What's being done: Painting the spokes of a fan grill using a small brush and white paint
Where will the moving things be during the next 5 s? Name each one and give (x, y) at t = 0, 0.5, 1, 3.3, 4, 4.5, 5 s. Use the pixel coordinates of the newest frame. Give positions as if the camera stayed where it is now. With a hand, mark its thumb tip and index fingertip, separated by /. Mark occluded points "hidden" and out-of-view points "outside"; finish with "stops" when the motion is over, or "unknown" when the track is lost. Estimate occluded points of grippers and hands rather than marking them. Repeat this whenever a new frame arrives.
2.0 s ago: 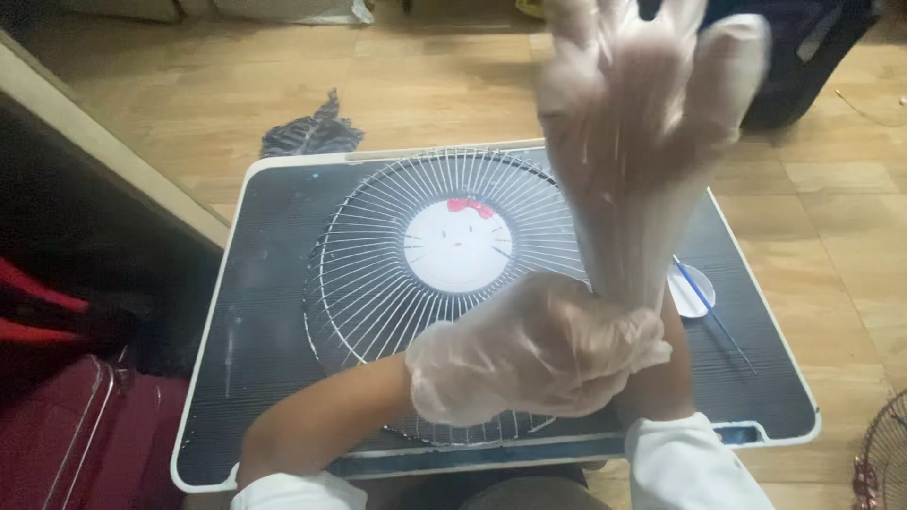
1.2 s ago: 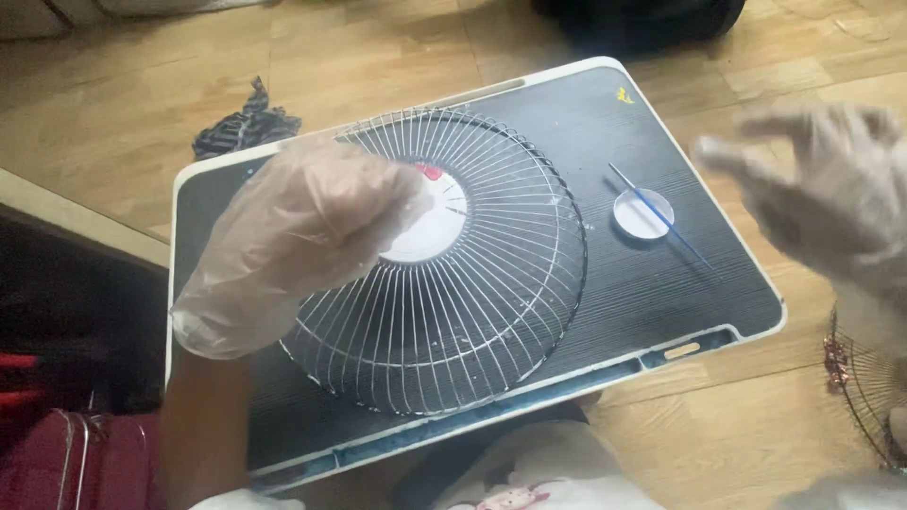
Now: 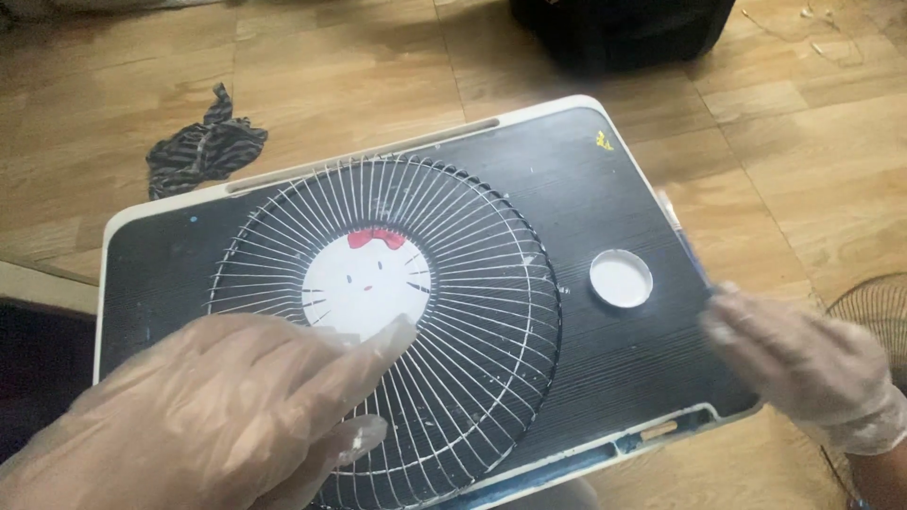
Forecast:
small blue paintbrush: (703, 273) (690, 271) (439, 273) (406, 240) (363, 277) (458, 240) (475, 250)
left hand: (335, 427)/(351, 330) (327, 447)/(377, 334) (250, 452)/(290, 323) (282, 189)/(284, 175) (284, 197)/(290, 177) (285, 193)/(289, 178) (281, 192)/(288, 184)
right hand: (751, 319)/(705, 316) (805, 271)/(784, 281) (455, 266)/(447, 258) (412, 231)/(384, 232) (407, 313)/(396, 325) (495, 222)/(477, 246) (491, 210)/(465, 250)

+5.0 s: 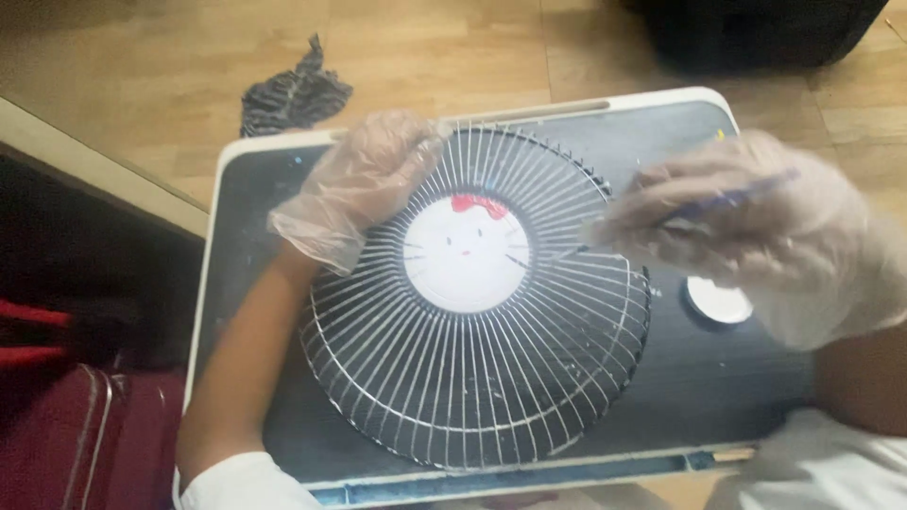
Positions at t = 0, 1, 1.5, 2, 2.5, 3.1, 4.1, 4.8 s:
small blue paintbrush: (666, 220) (703, 258) (729, 254) (670, 234) (649, 236) (659, 246) (625, 379) (621, 403)
right hand: (663, 187)/(623, 223) (696, 267)/(663, 267) (727, 273)/(696, 259) (673, 234)/(652, 244) (662, 216)/(645, 257) (679, 220)/(652, 248) (637, 335)/(609, 329) (628, 371)/(610, 385)

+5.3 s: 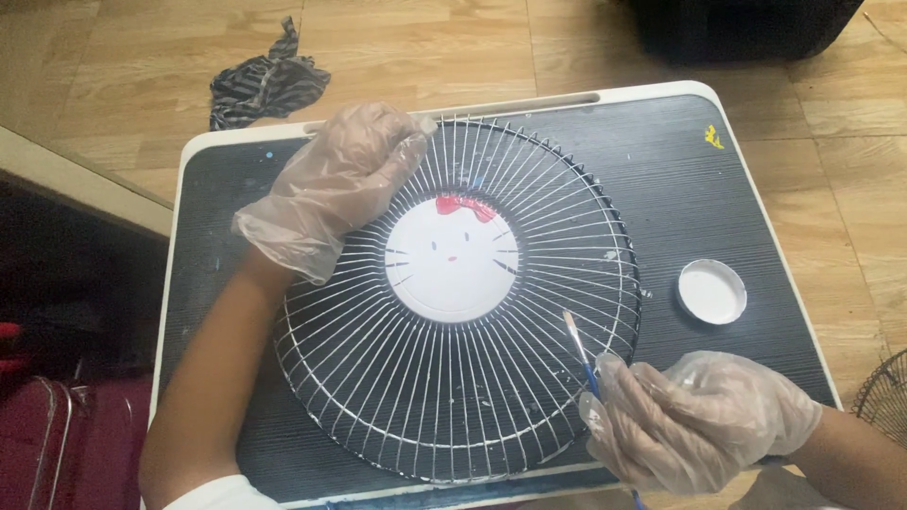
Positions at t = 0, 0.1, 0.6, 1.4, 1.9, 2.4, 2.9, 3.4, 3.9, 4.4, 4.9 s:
small blue paintbrush: (607, 414) (606, 413) (598, 412) (597, 417) (710, 301) (717, 267) (714, 284) (731, 263) (755, 210) (763, 258) (747, 240)
right hand: (624, 377)/(601, 404) (620, 376)/(599, 401) (612, 369)/(591, 395) (605, 383)/(588, 398) (696, 313)/(671, 317) (692, 271)/(667, 267) (713, 295)/(682, 306) (713, 272)/(690, 267) (712, 217)/(709, 205) (743, 267)/(729, 251) (710, 254)/(709, 237)

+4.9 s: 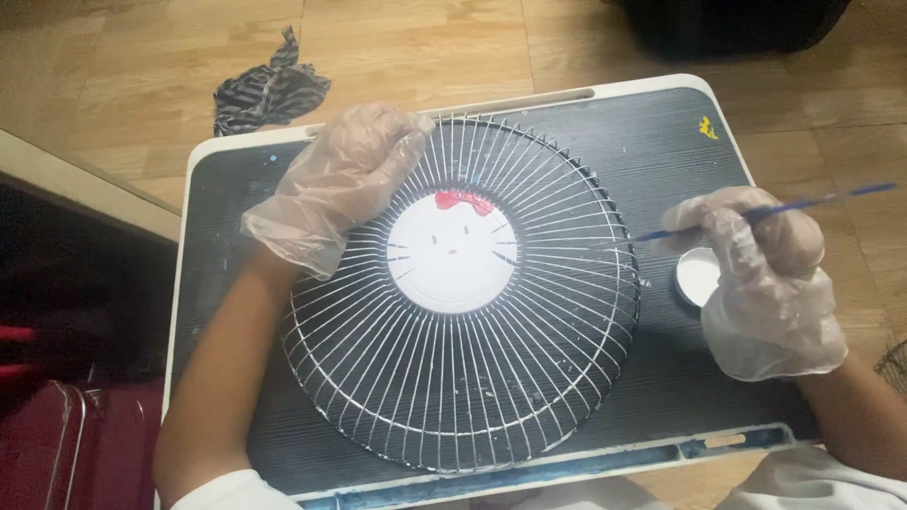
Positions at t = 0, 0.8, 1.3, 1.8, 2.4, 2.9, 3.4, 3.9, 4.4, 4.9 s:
small blue paintbrush: (734, 220) (644, 413) (668, 311) (731, 252) (706, 290) (713, 288) (681, 387) (685, 319) (704, 385) (722, 384)
left hand: (416, 137)/(420, 121) (415, 140)/(417, 128) (415, 142)/(419, 128) (412, 148)/(422, 122) (413, 145)/(424, 120) (415, 140)/(421, 126) (410, 137)/(412, 132) (420, 136)/(419, 129) (426, 124)/(414, 129) (388, 110)/(373, 148)
right hand: (700, 236)/(697, 217) (651, 429)/(622, 408) (724, 318)/(664, 315) (711, 249)/(673, 253) (685, 302)/(644, 282) (690, 299)/(645, 297) (653, 391)/(645, 384) (643, 310)/(626, 267) (677, 330)/(664, 309) (681, 370)/(665, 360)

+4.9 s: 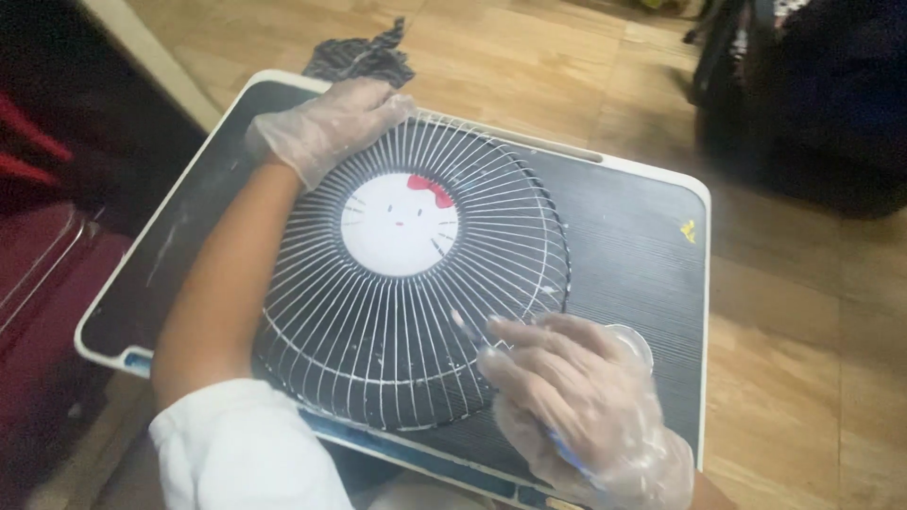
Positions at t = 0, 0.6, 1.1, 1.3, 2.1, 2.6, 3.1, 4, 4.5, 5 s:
small blue paintbrush: (522, 397) (580, 331) (579, 310) (552, 313) (526, 302) (539, 319) (541, 297) (527, 319) (522, 336) (530, 338)
left hand: (407, 95)/(387, 122) (402, 91)/(386, 119) (383, 95)/(353, 109) (388, 91)/(377, 83) (555, 172)/(537, 184) (559, 180)/(539, 185) (551, 195)/(524, 198) (542, 102)/(568, 77) unknown
right hand: (498, 373)/(485, 356) (551, 334)/(525, 307) (555, 315)/(543, 287) (529, 323)/(510, 279) (523, 324)/(493, 288) (538, 323)/(521, 309) (538, 300)/(509, 286) (507, 321)/(501, 296) (505, 341)/(497, 307) (515, 341)/(502, 311)

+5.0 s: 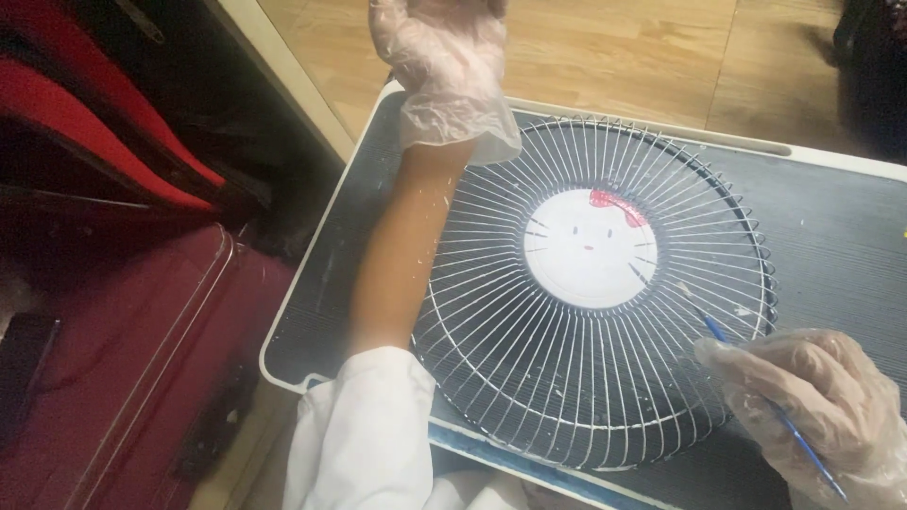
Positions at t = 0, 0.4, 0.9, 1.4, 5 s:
small blue paintbrush: (758, 387) (758, 391) (747, 383) (748, 381) (874, 341)
right hand: (731, 387)/(716, 353) (726, 388)/(719, 354) (732, 377)/(717, 348) (729, 350)/(725, 358) (806, 346)/(799, 340)

